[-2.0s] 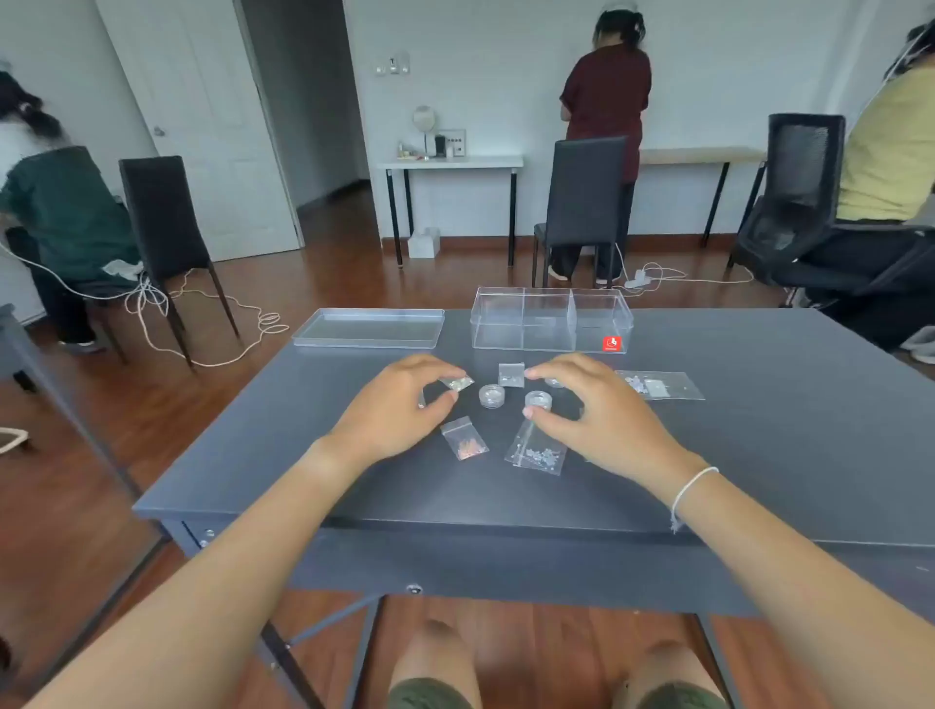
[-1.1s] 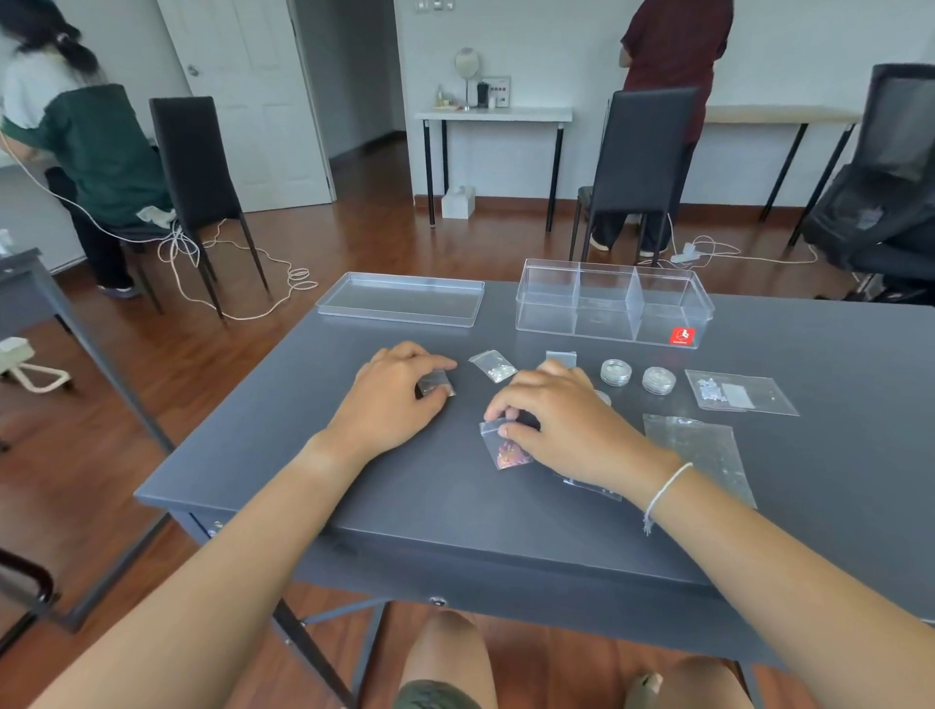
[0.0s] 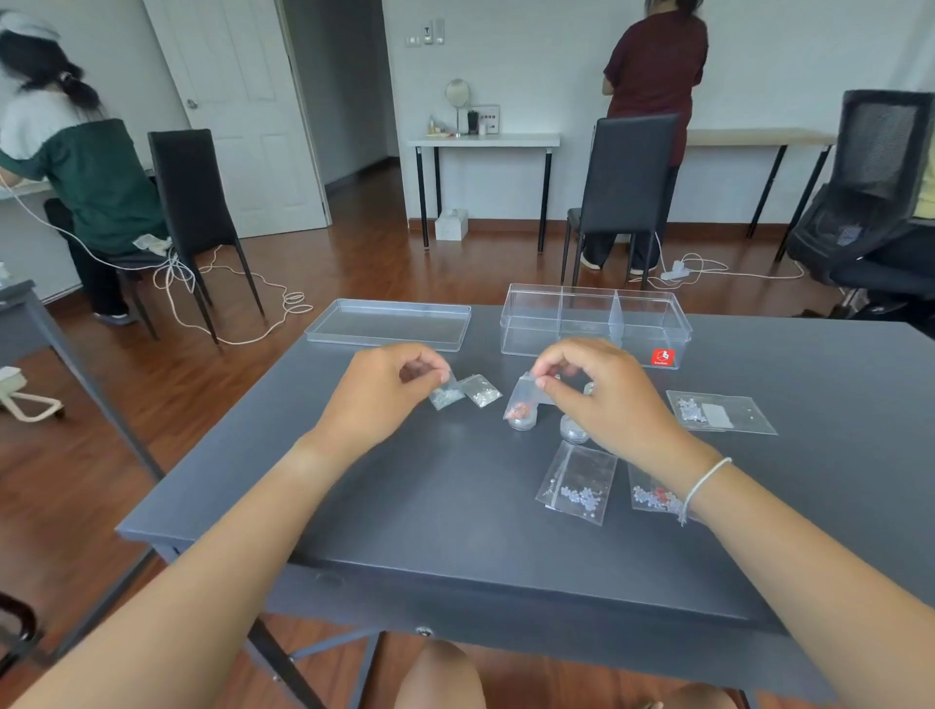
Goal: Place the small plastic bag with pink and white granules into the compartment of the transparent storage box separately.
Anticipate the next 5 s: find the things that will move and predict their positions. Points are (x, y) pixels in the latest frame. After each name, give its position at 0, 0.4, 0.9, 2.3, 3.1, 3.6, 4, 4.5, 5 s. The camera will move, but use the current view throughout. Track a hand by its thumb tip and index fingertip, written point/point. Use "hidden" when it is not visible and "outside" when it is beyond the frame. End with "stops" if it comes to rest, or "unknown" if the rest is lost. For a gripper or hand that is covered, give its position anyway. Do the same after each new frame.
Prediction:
small bag of pink granules: (523, 402) (571, 319) (579, 287) (533, 335) stops
small bag of white granules: (446, 392) (508, 319) (520, 298) (513, 336) hidden hidden hidden hidden hidden
small bag of white granules: (479, 390) (479, 390) (479, 390) (479, 390) (482, 392) (483, 394) (484, 378) (494, 331) (528, 289)
small bag of silvery granules: (545, 387) (545, 387) (545, 387) (545, 387) (545, 388) (545, 389) (550, 370) (572, 337) (581, 320)
left hand: (444, 372)/(452, 379) (511, 294)/(515, 290) (513, 275)/(531, 276) (481, 371)/(489, 366) (479, 385)/(484, 378) (476, 383)/(489, 386) (490, 365)/(501, 364) (499, 323)/(512, 309) (520, 273)/(534, 267)
right hand: (539, 380)/(532, 382) (591, 306)/(586, 305) (598, 274)/(593, 271) (545, 300)/(526, 311) (534, 384)/(529, 367) (537, 381)/(527, 376) (541, 371)/(534, 362) (565, 340)/(557, 325) (605, 312)/(574, 305)

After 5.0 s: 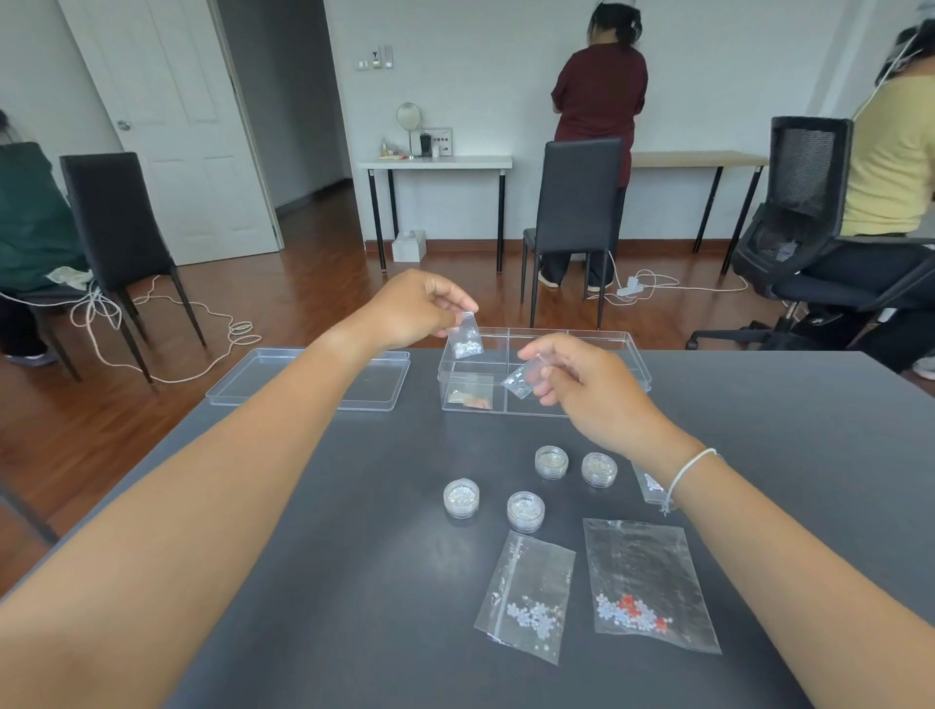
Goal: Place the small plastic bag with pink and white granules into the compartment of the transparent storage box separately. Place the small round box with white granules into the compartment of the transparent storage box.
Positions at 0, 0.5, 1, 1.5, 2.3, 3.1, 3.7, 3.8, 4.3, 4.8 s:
small bag of white granules: (466, 336) (468, 374) (463, 384) (463, 388) hidden hidden hidden hidden hidden hidden
small bag of silvery granules: (524, 377) (527, 377) (530, 385) (530, 377) (476, 362) (471, 394) (471, 394) (471, 394) hidden hidden
small round box of white granules: (462, 498) (462, 498) (462, 498) (462, 498) (462, 498) (461, 492) (463, 476) (466, 469) (515, 353) (531, 358)
small round box of white granules: (551, 462) (551, 462) (551, 462) (551, 462) (551, 462) (551, 462) (551, 461) (552, 461) (576, 414) (595, 392)
left hand: (457, 318)/(473, 310) (471, 359)/(486, 355) (465, 361)/(486, 363) (461, 347)/(478, 344) (482, 514)/(496, 479) (473, 517)/(489, 482) (475, 496)/(490, 465) (478, 489)/(493, 456) (527, 364)/(534, 345) (540, 369)/(534, 360)
right hand: (553, 365)/(517, 358) (547, 362)/(536, 362) (544, 367)/(529, 368) (547, 358)/(530, 359) (484, 339)/(470, 355) (499, 349)/(488, 358) (537, 477)/(524, 452) (540, 476)/(525, 450) (559, 429)/(569, 409) (576, 399)/(591, 387)

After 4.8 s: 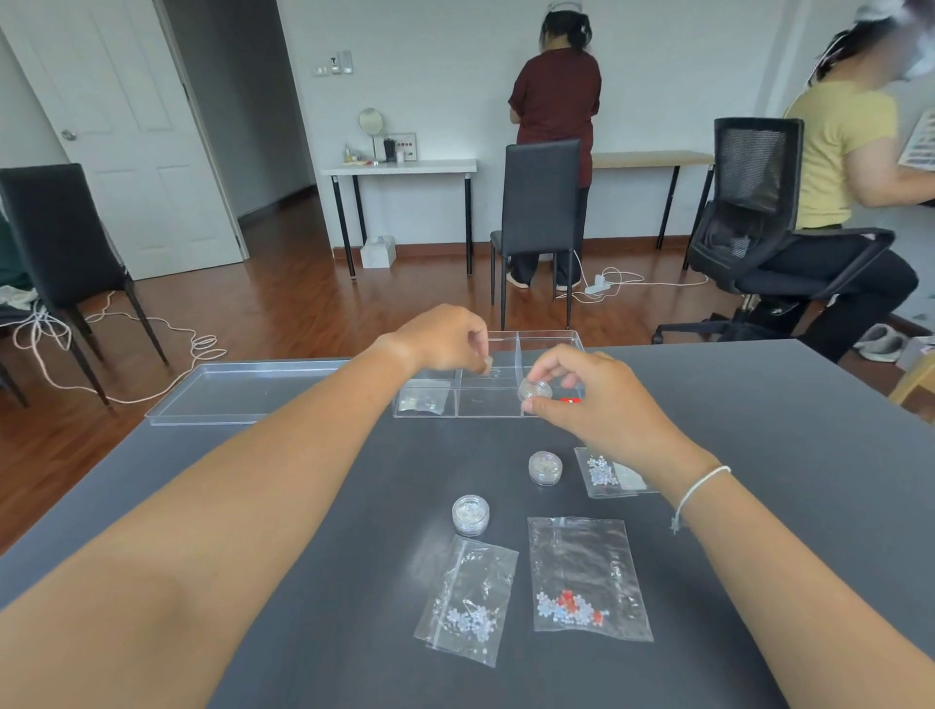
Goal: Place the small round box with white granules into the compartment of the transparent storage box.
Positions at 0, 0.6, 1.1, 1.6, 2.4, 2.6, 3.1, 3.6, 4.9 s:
small round box of white granules: (535, 392) (535, 392) (534, 396) (521, 361) (496, 367) stops
left hand: (490, 371)/(484, 362) (480, 376)/(481, 372) (461, 345)/(466, 346) (406, 380)/(407, 378) (397, 390)/(401, 384) (397, 391)/(400, 384) (397, 393)/(401, 385) (397, 393)/(406, 360) (480, 520)/(498, 492)
right hand: (517, 399)/(529, 387) (521, 399)/(534, 388) (518, 404)/(528, 390) (505, 369)/(515, 362) (491, 365)/(501, 364) (499, 362)/(501, 368) (508, 385)/(505, 392) (530, 479)/(529, 455) (533, 457)/(528, 443)

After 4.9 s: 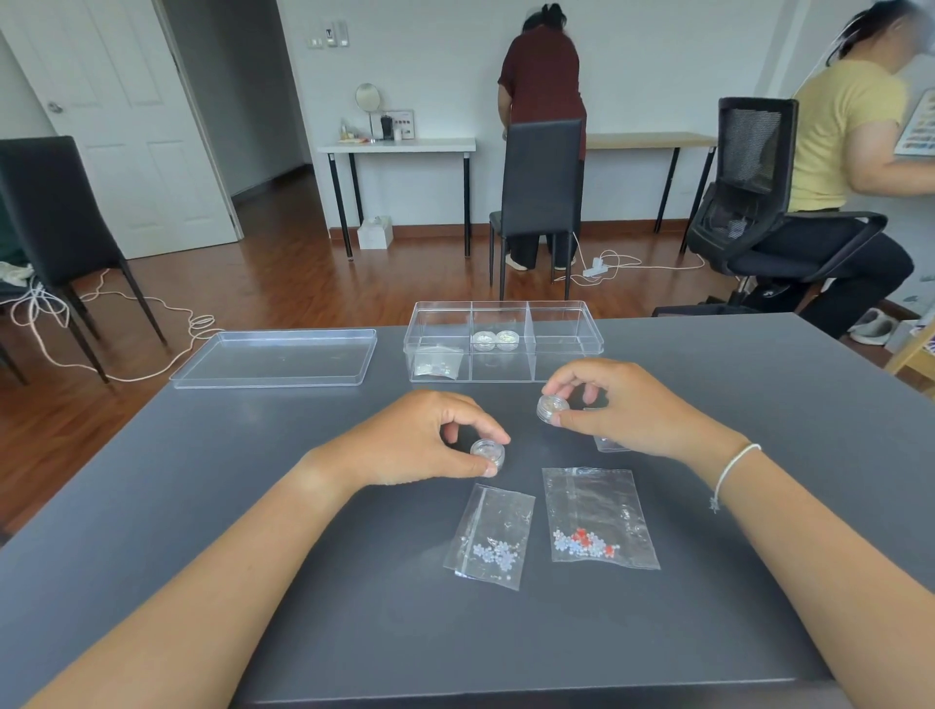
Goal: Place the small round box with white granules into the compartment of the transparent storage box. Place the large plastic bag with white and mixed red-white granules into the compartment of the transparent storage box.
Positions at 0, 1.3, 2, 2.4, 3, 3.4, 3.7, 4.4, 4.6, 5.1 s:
small round box of white granules: (488, 455) (489, 353) (486, 360) stops
small round box of white granules: (552, 409) (557, 393) (559, 390) (538, 330) (510, 351) (509, 357) stops
large labeled bag of white granules: (611, 444) (611, 444) (611, 444) (611, 444) (611, 444) (611, 444) (611, 444) (632, 432) (637, 439) (624, 425)
left hand: (499, 468)/(516, 444) (507, 358)/(488, 347) (485, 325)/(485, 329) (416, 353)/(422, 327) (410, 361)/(422, 338) (410, 362)/(422, 339) (409, 362)/(423, 339) (470, 419)/(488, 391) (498, 491)/(513, 458) (502, 527)/(519, 486)
right hand: (547, 414)/(543, 400) (553, 399)/(552, 385) (552, 393)/(554, 384) (532, 334)/(534, 326) (506, 361)/(507, 351) (507, 363)/(508, 355) (511, 332)/(506, 338) (609, 430)/(602, 409) (606, 441)/(608, 419) (596, 418)/(608, 393)

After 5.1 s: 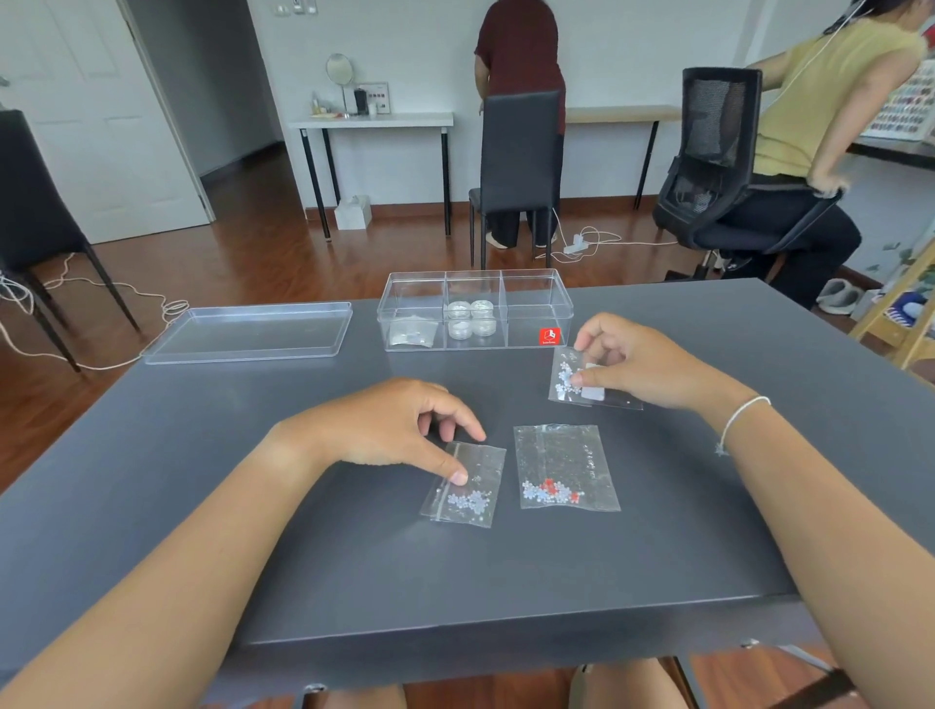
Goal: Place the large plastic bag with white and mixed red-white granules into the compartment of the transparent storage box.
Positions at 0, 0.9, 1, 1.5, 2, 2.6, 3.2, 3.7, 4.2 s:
large labeled bag of white granules: (590, 382) (554, 251) (545, 254) (527, 306) (529, 328) stops
large bag of white granules: (466, 484) (452, 416) (453, 408) (454, 389) (453, 391) (452, 391) (458, 377) (506, 264) (542, 284)
large bag of red and white granules: (564, 466) (564, 466) (564, 466) (564, 466) (564, 466) (566, 467) (582, 432) (588, 407) (587, 406)
left hand: (474, 481)/(491, 442) (452, 384)/(457, 388) (450, 377)/(458, 378) (448, 363)/(458, 364) (446, 362)/(456, 363) (444, 363)/(454, 362) (441, 350)/(453, 349) (486, 239)/(500, 239) (520, 259)/(539, 261)
right hand: (565, 378)/(577, 354) (567, 244)/(569, 239) (558, 245)/(562, 242) (544, 290)/(539, 274) (539, 300)/(534, 309) (538, 468)/(535, 437) (554, 397)/(551, 396) (568, 364)/(562, 368) (569, 363)/(561, 365)

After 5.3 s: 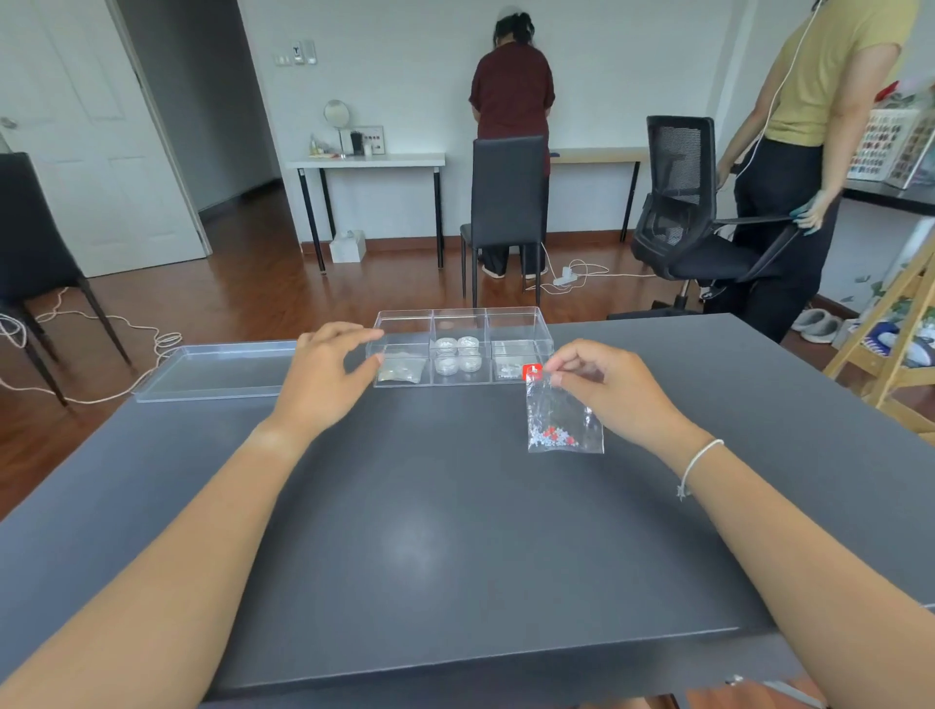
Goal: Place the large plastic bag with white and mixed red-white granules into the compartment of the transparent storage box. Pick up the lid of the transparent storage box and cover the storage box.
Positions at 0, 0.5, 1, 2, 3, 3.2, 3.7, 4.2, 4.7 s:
large bag of red and white granules: (562, 412) (545, 303) (518, 312) (519, 330) (522, 341) stops
left hand: (377, 354)/(381, 332) (376, 360)/(383, 345) (371, 355)/(383, 347) (367, 361)/(382, 348) (365, 362)/(380, 346) (361, 365)/(374, 344) (227, 388)/(242, 368) (191, 404)/(205, 380) (177, 393)/(179, 378)
right hand: (550, 375)/(544, 376) (542, 269)/(536, 268) (513, 280)/(505, 282) (510, 309)/(501, 307) (531, 307)/(521, 315) (525, 303)/(516, 305) (376, 341)/(365, 338) (297, 397)/(294, 377) (314, 367)/(293, 372)

